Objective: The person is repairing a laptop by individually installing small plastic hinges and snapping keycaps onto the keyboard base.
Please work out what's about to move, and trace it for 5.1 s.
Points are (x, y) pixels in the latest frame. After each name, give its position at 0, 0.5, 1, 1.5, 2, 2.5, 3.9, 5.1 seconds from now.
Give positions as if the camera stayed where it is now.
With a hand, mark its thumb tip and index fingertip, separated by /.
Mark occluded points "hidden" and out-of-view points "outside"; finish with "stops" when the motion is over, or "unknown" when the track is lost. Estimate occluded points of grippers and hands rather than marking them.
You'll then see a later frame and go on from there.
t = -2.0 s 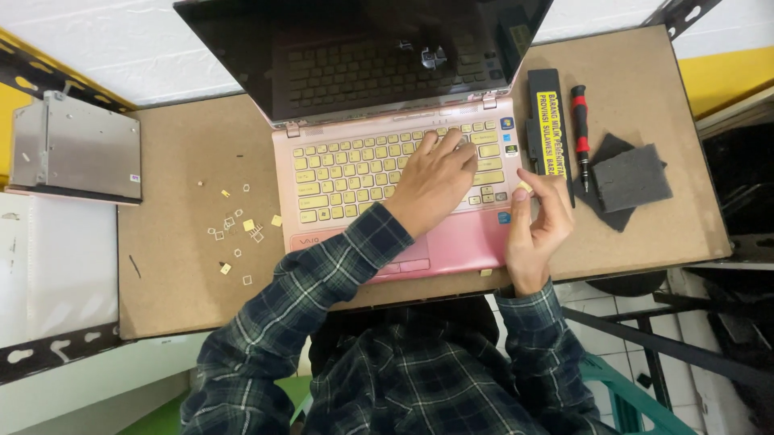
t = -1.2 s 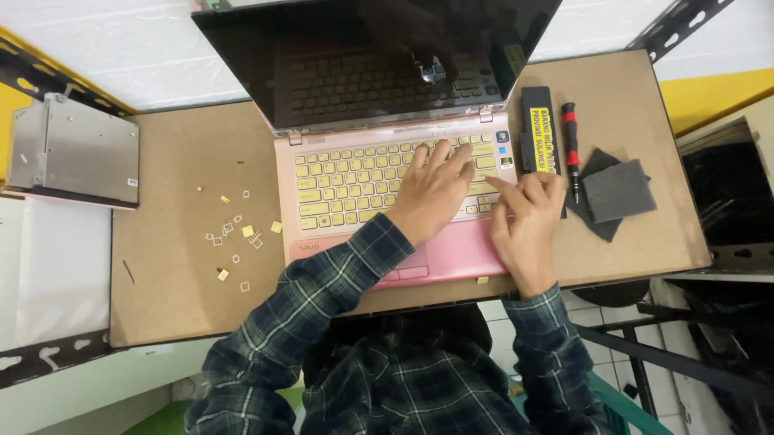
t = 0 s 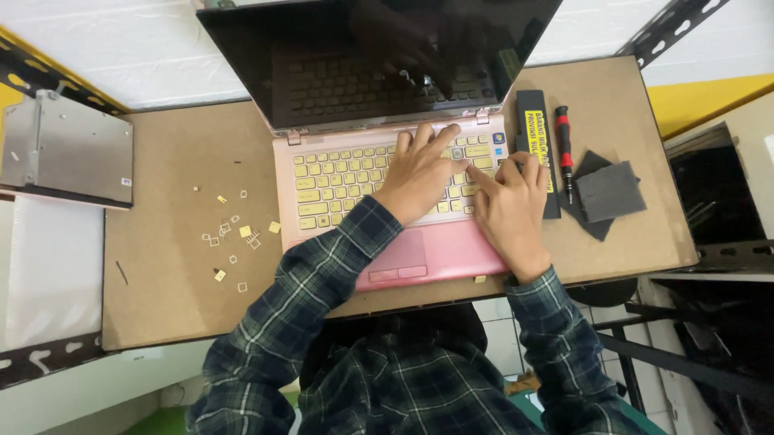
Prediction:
yellow keycap: hidden (498, 184) (348, 278) (312, 263) (266, 248) (307, 251) (434, 228) (453, 205)
left hand: (442, 170)/(465, 169) (382, 158)/(414, 150) (341, 282)/(341, 264) (309, 267)/(299, 250) (269, 258)/(262, 241) (308, 255)/(304, 245) (430, 235)/(434, 219) (445, 208)/(460, 199)
right hand: (488, 188)/(470, 171) (499, 185)/(490, 166) (343, 279)/(342, 269) (344, 305)/(342, 301) (324, 322)/(316, 327) (317, 328)/(307, 329) (453, 223)/(446, 226) (472, 200)/(471, 189)

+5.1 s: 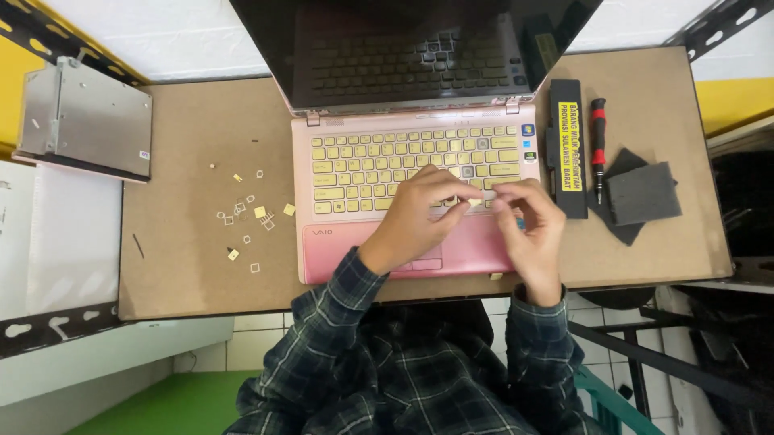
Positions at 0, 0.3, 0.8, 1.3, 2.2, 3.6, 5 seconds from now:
yellow keycap: (474, 202) (472, 210) (466, 205) (516, 184) hidden hidden (462, 187)
left hand: (465, 205)/(482, 197) (466, 204)/(484, 171) (460, 196)/(480, 163) (455, 180)/(467, 165) (457, 195)/(461, 188) (456, 197)/(459, 191) (439, 217)/(454, 207)
right hand: (495, 197)/(494, 186) (472, 205)/(473, 194) (471, 214)/(481, 190) (519, 190)/(541, 158) (512, 184)/(514, 165) (472, 202)/(468, 197) (475, 218)/(471, 211)

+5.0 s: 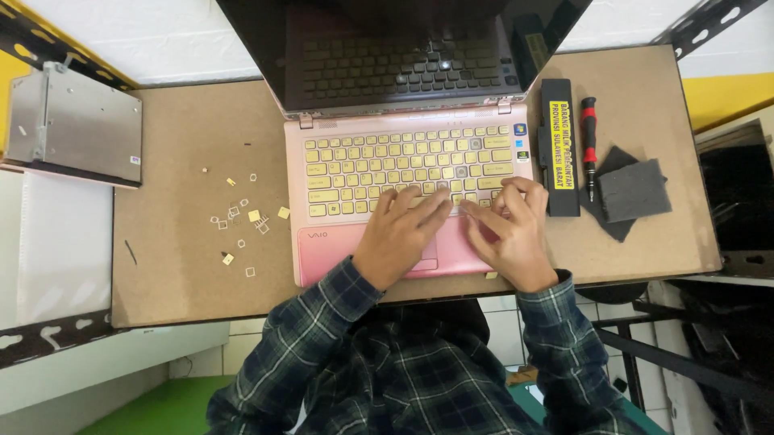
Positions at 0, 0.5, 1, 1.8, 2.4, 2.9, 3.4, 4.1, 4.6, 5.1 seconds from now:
small yellow keycap: (227, 259) (227, 259) (227, 259) (227, 259) (227, 259) (227, 259) (222, 259) (305, 233) (498, 244) (509, 249)
left hand: (433, 216)/(448, 206) (434, 219)/(447, 207) (435, 219)/(447, 204) (435, 218)/(450, 205) (361, 194)/(386, 173) (115, 222)/(125, 197) (221, 270)/(216, 262) (297, 239)/(299, 227) (491, 246)/(508, 225) (502, 250)/(515, 242)
right hand: (470, 216)/(465, 210) (464, 217)/(458, 209) (466, 216)/(460, 202) (466, 216)/(461, 200) (473, 217)/(467, 202) (429, 323)/(394, 324) (400, 317)/(393, 315) (404, 307)/(402, 306) (528, 271)/(528, 252) (512, 249)/(515, 241)

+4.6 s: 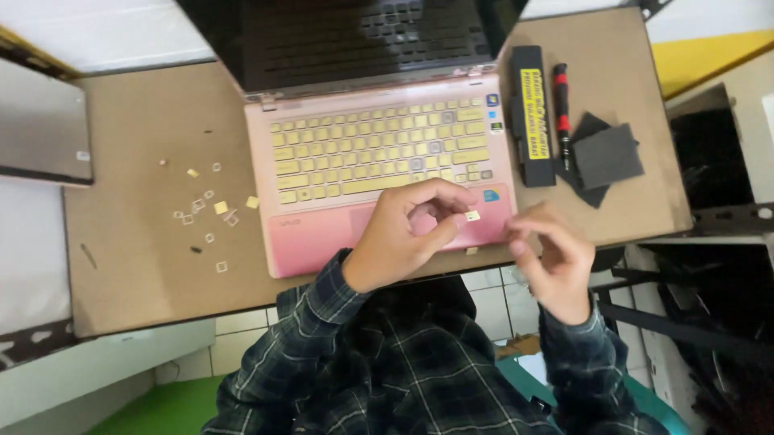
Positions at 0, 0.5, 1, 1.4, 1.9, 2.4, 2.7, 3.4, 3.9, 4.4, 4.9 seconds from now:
small yellow keycap: (472, 216) (484, 221) (482, 210) (495, 191) (497, 169) (475, 175) hidden hidden hidden hidden hidden
left hand: (465, 219)/(480, 196) (476, 222)/(488, 212) (478, 218)/(487, 201) (495, 189)/(512, 167) (475, 161)/(480, 154) (462, 190)/(465, 185) (471, 193)/(481, 185) (485, 194)/(487, 177) (489, 188)/(485, 173) (490, 190)/(485, 170) (484, 190)/(485, 168)
right hand: (505, 243)/(504, 224) (486, 221)/(489, 212) (481, 213)/(486, 209) (505, 184)/(509, 162) (507, 167)/(503, 155) (489, 172)/(489, 168) (490, 172)/(490, 168) (495, 191)/(491, 176) (492, 191)/(488, 177) (493, 188)/(490, 175) (497, 188)/(494, 180)

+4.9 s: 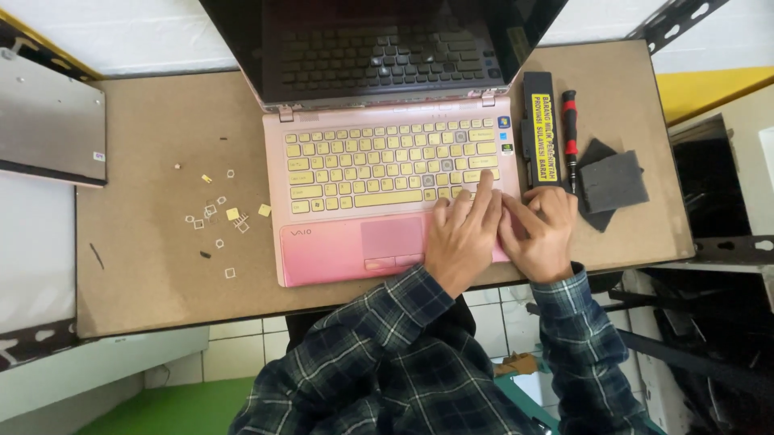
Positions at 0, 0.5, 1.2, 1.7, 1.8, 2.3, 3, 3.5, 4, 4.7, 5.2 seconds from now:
yellow keycap: (232, 214) (232, 214) (232, 214) (229, 212) (228, 213) (273, 223) (351, 274) (349, 334) stops
left hand: (496, 210)/(497, 189) (408, 212)/(423, 178) (153, 274)/(153, 259) (225, 218)/(224, 212) (229, 218)/(222, 211) (262, 234)/(259, 215) (322, 286)/(327, 280) (195, 229)/(201, 220) (202, 223)/(204, 211) (188, 217)/(198, 218) (259, 213)/(264, 211)
right hand: (507, 209)/(504, 200) (505, 209)/(500, 198) (507, 201)/(509, 189) (511, 200)/(509, 191) (511, 199)/(510, 192) (507, 197)/(509, 191) (348, 278)/(337, 268) (342, 335)/(333, 333) (346, 332)/(336, 329) stops

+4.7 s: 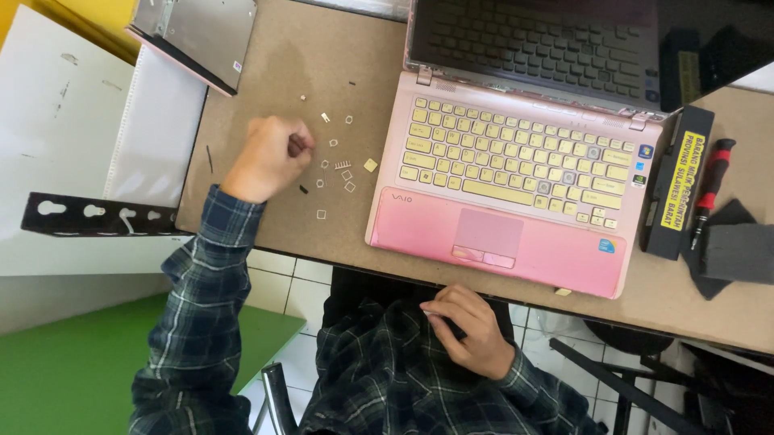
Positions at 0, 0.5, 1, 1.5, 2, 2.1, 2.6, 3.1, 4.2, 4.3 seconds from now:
yellow keycap: (370, 166) (371, 166) (301, 130) hidden hidden hidden hidden hidden hidden hidden
left hand: (304, 152)/(313, 156) (369, 169)/(373, 169) (303, 143)/(293, 131) (300, 151)/(304, 155) (304, 156)/(295, 163) (312, 151)/(309, 156) (325, 217)/(328, 207) (329, 211)/(317, 215) (316, 180)/(315, 188) (300, 157)/(284, 159)

